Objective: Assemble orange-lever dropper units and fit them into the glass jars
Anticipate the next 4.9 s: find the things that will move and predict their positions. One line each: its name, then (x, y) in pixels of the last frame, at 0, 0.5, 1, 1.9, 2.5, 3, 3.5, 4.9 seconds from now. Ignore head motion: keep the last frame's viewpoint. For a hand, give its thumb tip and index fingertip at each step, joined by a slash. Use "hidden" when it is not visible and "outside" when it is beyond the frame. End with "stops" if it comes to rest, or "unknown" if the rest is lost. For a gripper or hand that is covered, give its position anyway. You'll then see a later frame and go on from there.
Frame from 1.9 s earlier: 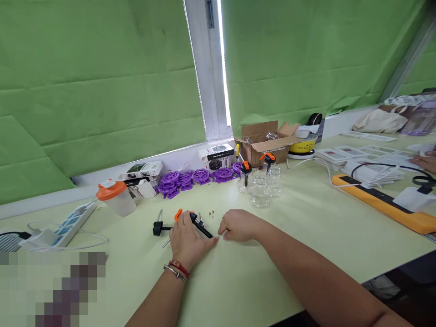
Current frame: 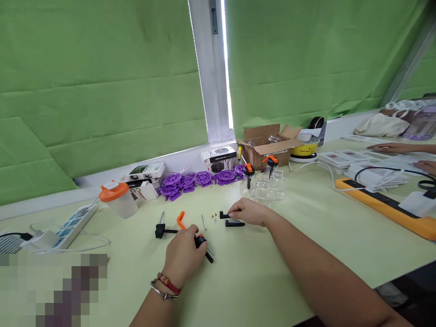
small black L-shaped piece: (225, 215) (222, 222) (214, 229) (208, 225) (202, 222) stops
small metal pin: hidden hidden hidden (213, 227) (229, 205) (226, 208) (227, 208) hidden
left hand: (201, 241)/(200, 238) (215, 233)/(215, 220) (213, 232)/(217, 225) (200, 229)/(211, 222) (197, 224)/(202, 218) stops
right hand: (230, 217)/(229, 220) (226, 223)/(228, 229) (212, 228)/(211, 232) (214, 222)/(210, 223) (231, 205)/(234, 203) (227, 210)/(228, 208) (228, 209)/(228, 208) (234, 219)/(236, 219)

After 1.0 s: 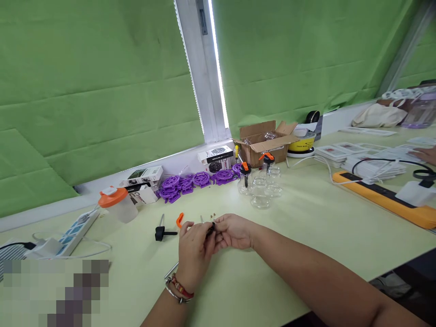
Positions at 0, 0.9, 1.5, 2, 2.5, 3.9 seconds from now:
small black L-shaped piece: (211, 229) (206, 226) (200, 223) stops
small metal pin: hidden (211, 228) (226, 205) (224, 207) (225, 208) hidden
left hand: (211, 232)/(215, 225) (198, 230)/(208, 223) (194, 225)/(199, 219) stops
right hand: (209, 229)/(209, 233) (211, 222)/(207, 224) (229, 205)/(231, 202) (225, 209)/(226, 208) (226, 209)/(226, 207) (232, 218)/(234, 218)

